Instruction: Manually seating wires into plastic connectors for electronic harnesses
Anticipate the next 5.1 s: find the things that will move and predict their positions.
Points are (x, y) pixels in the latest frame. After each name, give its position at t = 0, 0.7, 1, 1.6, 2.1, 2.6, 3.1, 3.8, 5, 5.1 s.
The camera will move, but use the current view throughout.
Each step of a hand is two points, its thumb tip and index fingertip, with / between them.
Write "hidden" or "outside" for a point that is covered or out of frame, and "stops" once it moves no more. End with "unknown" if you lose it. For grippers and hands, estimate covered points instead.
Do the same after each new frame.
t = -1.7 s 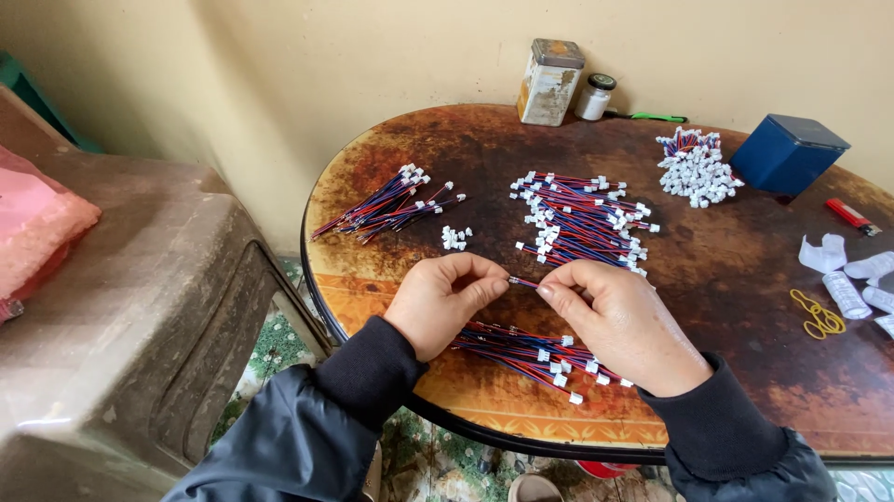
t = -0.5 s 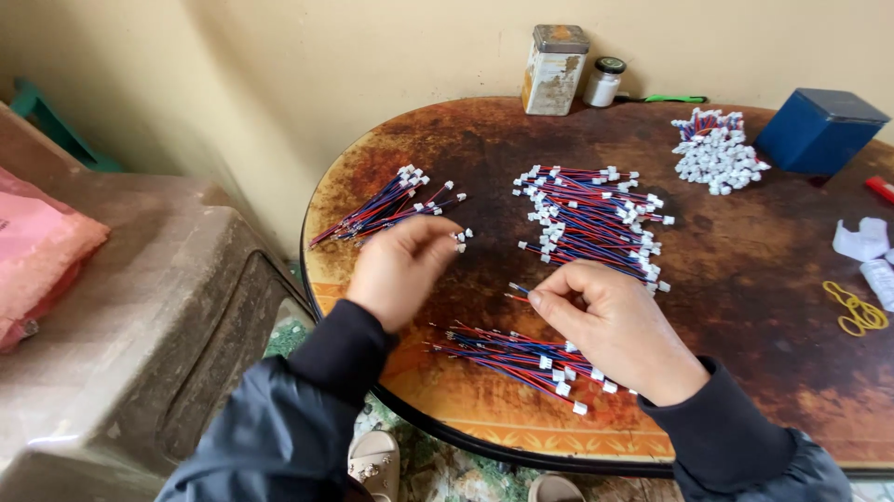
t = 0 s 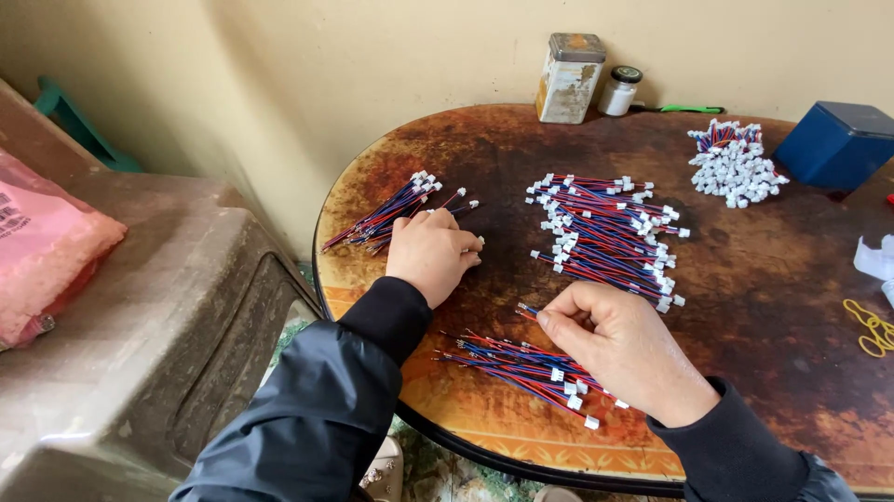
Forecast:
small white plastic connector: hidden (515, 302) (523, 311) (529, 313) (529, 311) (516, 310) (517, 315) (519, 324) stops
left hand: (477, 259)/(477, 251) (511, 302)/(523, 296) (520, 310)/(520, 316) (523, 319)/(522, 321) (527, 316)/(526, 314) (510, 313)/(516, 301) (514, 318)/(523, 308) stops
right hand: (546, 320)/(553, 339) (556, 329)/(553, 336) (548, 331)/(545, 338) (546, 329)/(542, 336) (545, 323)/(541, 331) (544, 329)/(542, 333) (543, 335)/(541, 337) (543, 339)/(545, 345) (536, 326)/(535, 340) (535, 329)/(534, 340)

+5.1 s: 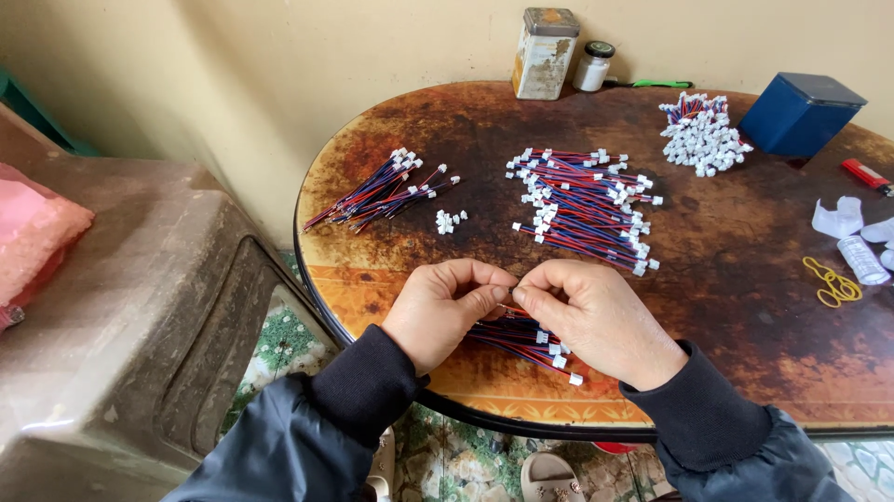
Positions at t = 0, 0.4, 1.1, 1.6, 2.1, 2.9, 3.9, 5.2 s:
red and blue wire pair with white plug: (513, 296) (516, 287) (518, 287) (517, 286) (511, 272) hidden hidden hidden
red and blue wire pair with white plug: hidden hidden hidden hidden hidden (545, 327) (541, 274) (519, 260)
left hand: (504, 288)/(509, 284) (501, 277)/(507, 273) (496, 281)/(504, 278) (500, 282)/(507, 279) (501, 271)/(506, 266) (526, 320)/(525, 305) (485, 272)/(486, 286) (495, 265)/(498, 270)
right hand: (521, 295)/(520, 307) (530, 281)/(518, 280) (526, 293)/(536, 304) (530, 286)/(538, 303) (523, 273)/(523, 285) (558, 331)/(560, 324) (599, 282)/(598, 288) (534, 262)/(525, 254)

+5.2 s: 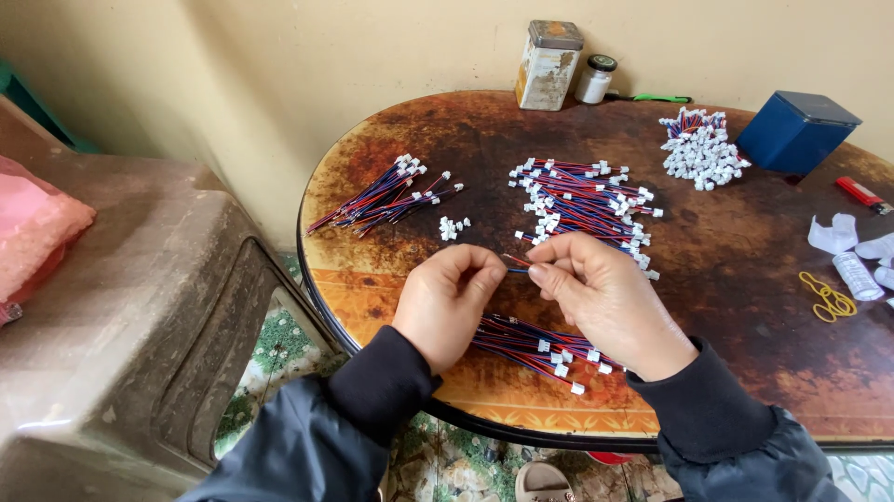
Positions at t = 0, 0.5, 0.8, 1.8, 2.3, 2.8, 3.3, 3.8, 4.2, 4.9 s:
red and blue wire pair with white plug: (522, 266) (516, 288) (536, 282) (534, 298) (530, 292) stops
left hand: (498, 271)/(501, 276) (478, 260)/(483, 257) (471, 229)/(469, 215) (507, 285)/(516, 281) (507, 279)/(505, 277) (507, 285)/(515, 281) (506, 286)/(513, 281) (504, 285)/(513, 280) (516, 291)/(517, 293) (501, 280)/(511, 279)
right hand: (538, 269)/(528, 261) (526, 286)/(524, 294) (549, 295)/(545, 304) (547, 309)/(545, 315) (544, 303)/(541, 309) stops

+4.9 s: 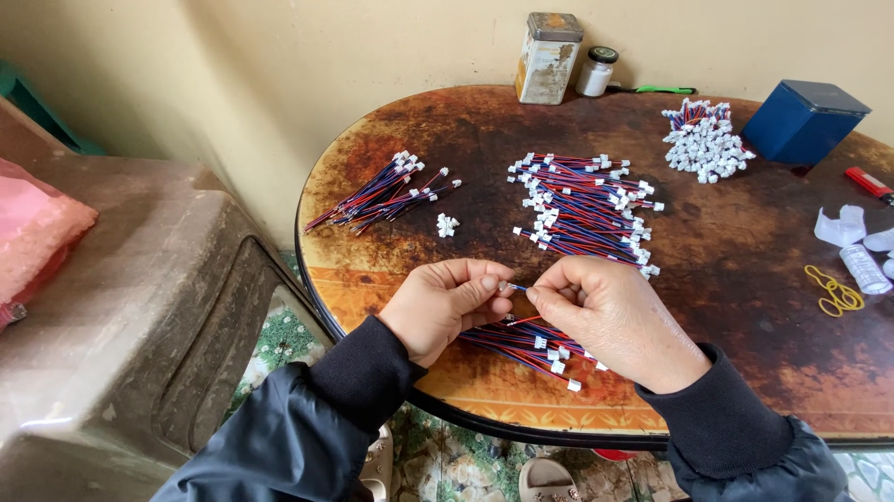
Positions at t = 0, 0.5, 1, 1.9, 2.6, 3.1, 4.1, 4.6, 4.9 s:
right hand: (535, 300)/(536, 307) (536, 302)/(540, 310) (533, 303)/(537, 311) (525, 290)/(516, 293) (532, 291)/(535, 291) (535, 288)/(539, 291) (532, 289)/(537, 294) (527, 291)/(529, 292) (524, 284)/(535, 287)

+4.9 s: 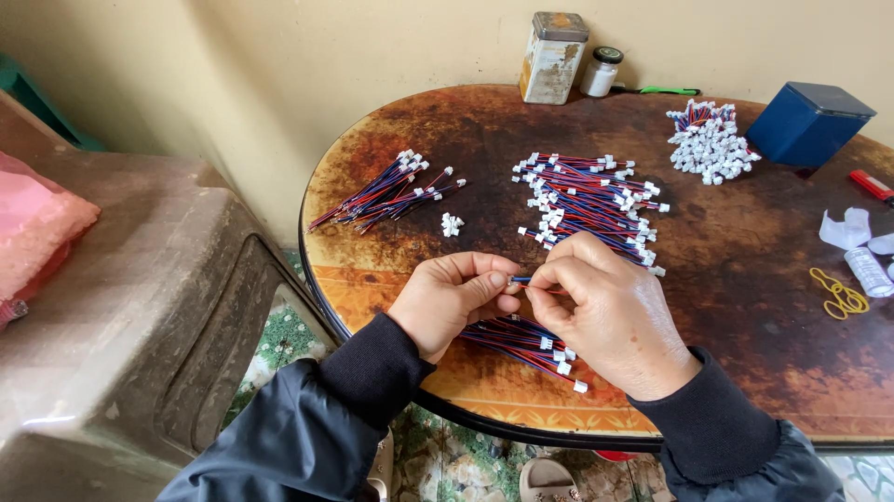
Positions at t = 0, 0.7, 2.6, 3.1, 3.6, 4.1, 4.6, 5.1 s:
red and blue wire pair with white plug: (525, 280) (525, 280) hidden hidden (615, 233) hidden hidden hidden
left hand: (504, 274)/(514, 271) (505, 273)/(515, 269) (619, 336)/(667, 293) unknown
right hand: (530, 284)/(542, 287) (530, 286)/(538, 291) (530, 242)/(526, 241) (571, 237)/(575, 218) (615, 244)/(608, 231) (580, 330)/(575, 325) (567, 338)/(568, 337) (564, 334)/(576, 333)

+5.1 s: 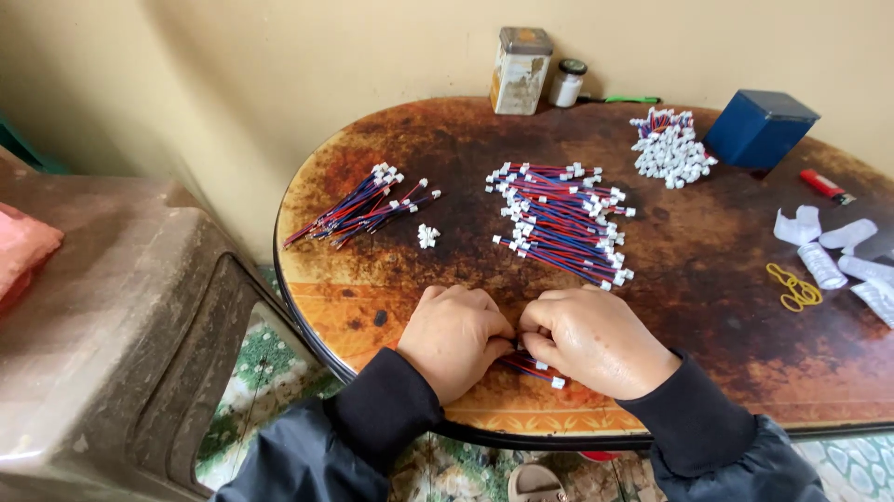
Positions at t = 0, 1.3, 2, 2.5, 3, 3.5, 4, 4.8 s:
red and blue wire pair with white plug: (517, 343) (531, 297) (532, 288) (516, 292) (516, 287) (518, 290) (517, 278) (523, 288)
left hand: (507, 342)/(503, 340) (518, 298)/(518, 289) (510, 290)/(511, 297) (496, 294)/(497, 303) (495, 292)/(498, 292) (500, 286)/(504, 296) (495, 279)/(500, 287) (431, 230)/(436, 229)
right hand: (529, 338)/(540, 337) (542, 308)/(537, 284) (561, 291)/(550, 279) (536, 288)/(532, 275) (537, 287)/(528, 291) (532, 294)/(522, 291) (534, 284)/(526, 279) (533, 292)/(535, 303)

